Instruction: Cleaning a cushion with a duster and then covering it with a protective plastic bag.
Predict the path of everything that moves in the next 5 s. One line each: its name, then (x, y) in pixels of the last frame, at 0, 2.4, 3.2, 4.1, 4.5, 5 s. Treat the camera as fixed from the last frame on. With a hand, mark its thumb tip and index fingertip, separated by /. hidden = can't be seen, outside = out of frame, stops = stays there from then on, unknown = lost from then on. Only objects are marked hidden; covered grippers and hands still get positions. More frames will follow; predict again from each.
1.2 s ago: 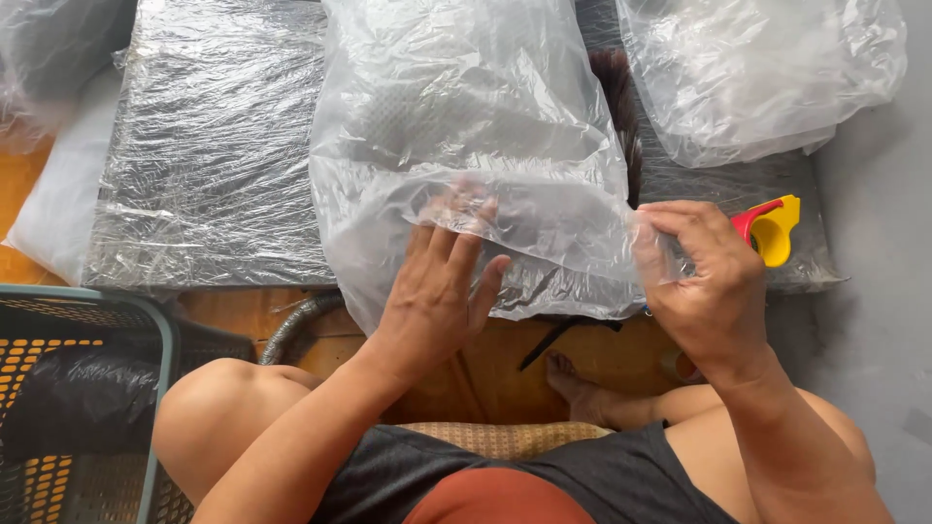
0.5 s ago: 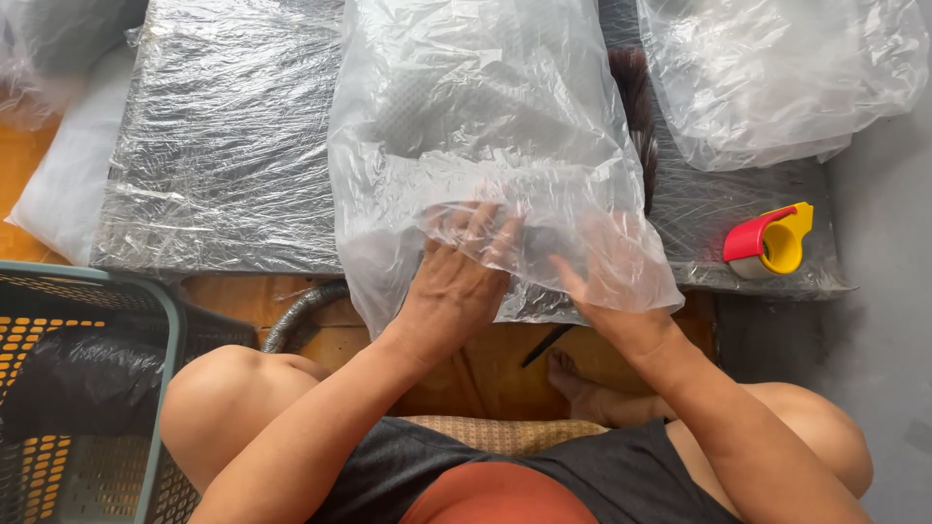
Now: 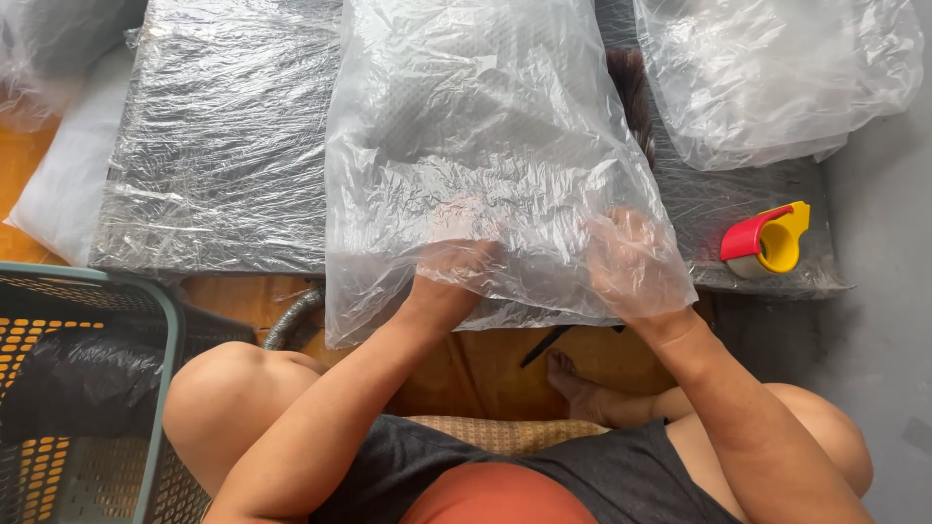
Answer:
clear plastic bag with cushion inside: (484, 157) (468, 128) stops
left hand: (486, 263)/(489, 258) (557, 287)/(517, 250) (552, 269)/(546, 248) (535, 258)/(532, 251) (544, 265)/(542, 231) (546, 260)/(539, 230)
right hand: (599, 227)/(590, 217) (569, 265)/(586, 193) (549, 267)/(572, 214) (568, 268)/(587, 215) (574, 264)/(593, 220) (569, 255)/(592, 210)

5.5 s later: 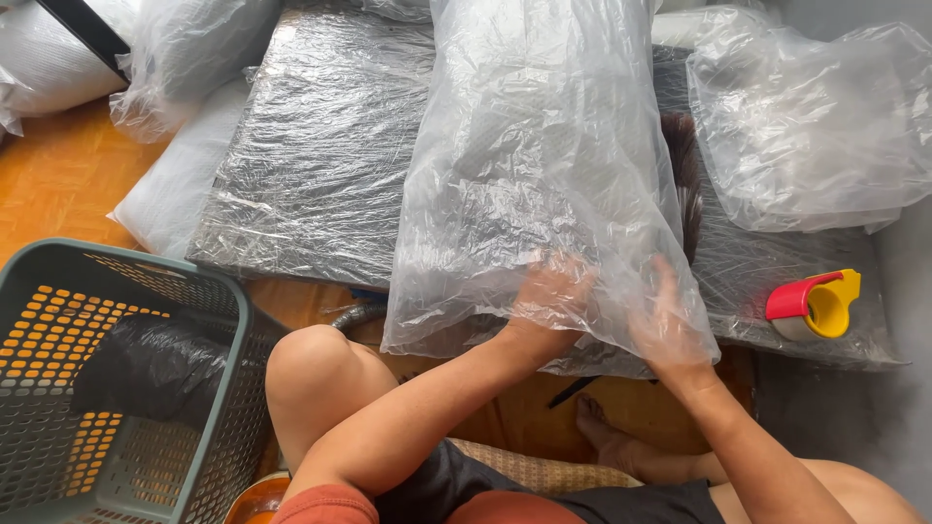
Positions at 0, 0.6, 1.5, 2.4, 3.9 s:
clear plastic bag with cushion inside: (543, 178) (541, 193) (538, 202) (540, 178) (538, 175)
gray vacuum hose with nozzle: (357, 316) (357, 316) (342, 323) (548, 404) (362, 312)
left hand: (584, 295)/(590, 260) (587, 317)/(596, 271) (585, 312)/(596, 267) (584, 300)/(597, 266) (575, 288)/(581, 267)
right hand: (639, 294)/(646, 265) (586, 383)/(602, 320) (684, 383)/(704, 388) (600, 454)/(586, 422) (622, 336)/(627, 282)

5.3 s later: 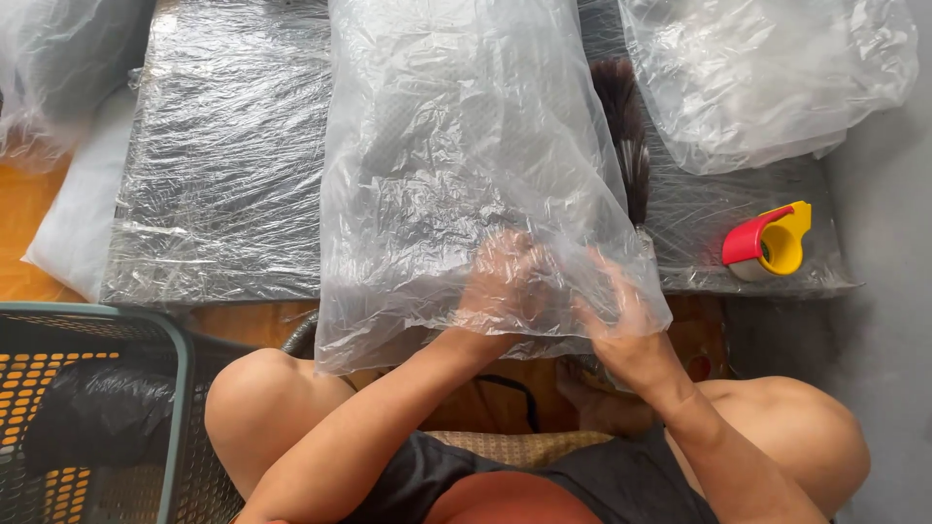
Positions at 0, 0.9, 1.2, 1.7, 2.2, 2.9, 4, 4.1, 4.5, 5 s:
left hand: (542, 293)/(555, 251) (575, 294)/(564, 271) (588, 323)/(559, 327) (568, 275)/(566, 285) (562, 257)/(538, 239) (553, 276)/(552, 289) (524, 248)/(529, 269) (519, 264)/(517, 273) (545, 256)/(542, 247) (511, 266)/(514, 282)
right hand: (566, 300)/(590, 265) (571, 283)/(601, 252) (572, 280)/(607, 261) (557, 288)/(588, 259) (558, 302)/(575, 287) (559, 273)/(580, 244) (553, 266)/(564, 277) (552, 270)/(563, 281) (560, 263)/(562, 246) (552, 274)/(567, 246)

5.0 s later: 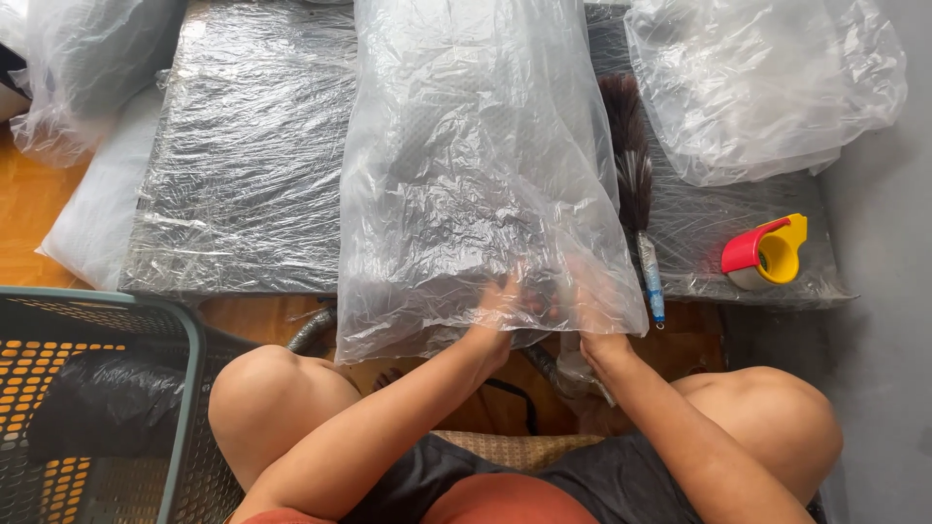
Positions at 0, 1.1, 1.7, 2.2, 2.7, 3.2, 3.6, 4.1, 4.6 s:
left hand: (516, 267)/(517, 284) (573, 287)/(548, 245) (570, 286)/(559, 271) (563, 284)/(545, 270) (579, 278)/(555, 229) (563, 278)/(551, 242) (538, 258)/(544, 243) (499, 270)/(480, 299) (497, 273)/(477, 253)
right hand: (556, 275)/(571, 249) (569, 277)/(571, 249) (583, 367)/(583, 319) (626, 213)/(645, 228) (547, 257)/(555, 248) (550, 268)/(550, 283) (555, 263)/(556, 273) stops

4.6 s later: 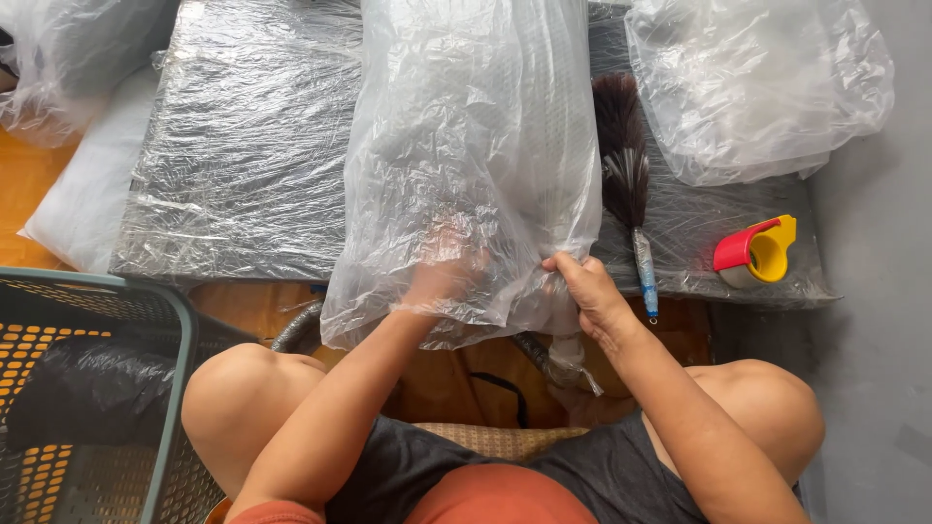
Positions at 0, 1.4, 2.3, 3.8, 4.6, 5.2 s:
clear plastic bag with cushion inside: (473, 167) (473, 177) (476, 165) (470, 161) (471, 144) (471, 135)
left hand: (483, 269)/(465, 248) (509, 326)/(514, 310) (418, 295)/(420, 273) (507, 322)/(500, 312) (458, 253)/(421, 263) (464, 254)/(458, 267)
right hand: (541, 264)/(545, 265) (511, 268)/(527, 260) (513, 270)/(533, 260) (495, 274)/(511, 258) (491, 268)/(512, 252) (488, 266)/(501, 255)

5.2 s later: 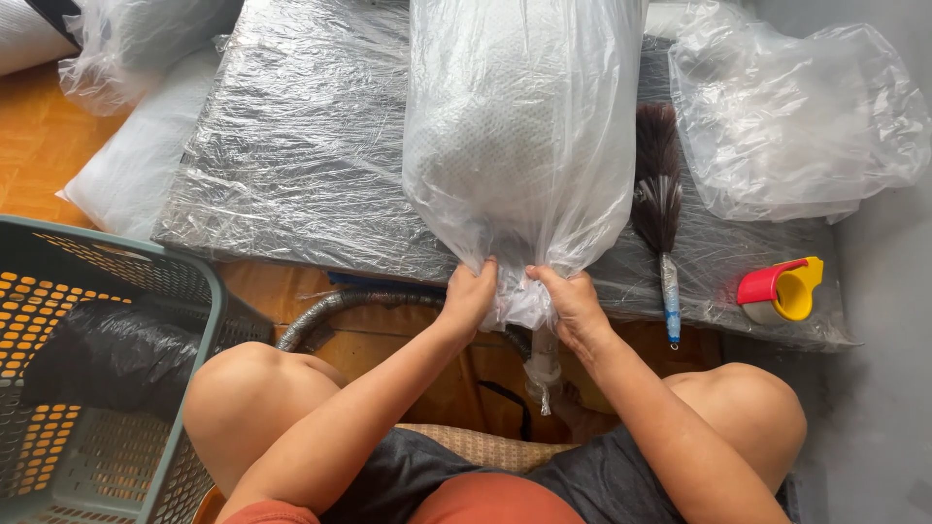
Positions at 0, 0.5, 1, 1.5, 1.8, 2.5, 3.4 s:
clear plastic bag with cushion inside: (521, 143) (524, 133) (515, 122) (514, 123) (512, 123) (513, 134) (467, 164)
left hand: (502, 258)/(492, 270) (516, 232)/(498, 261) (505, 257)/(479, 272) (524, 263)/(475, 269) (532, 291)/(464, 266) (456, 212)/(427, 222) (185, 379)/(152, 363)
right hand: (523, 273)/(535, 264) (510, 259)/(519, 252) (476, 256)/(481, 254) (461, 254)/(462, 258) (455, 248)/(460, 258) (464, 264)/(479, 270) (474, 271)/(472, 272)

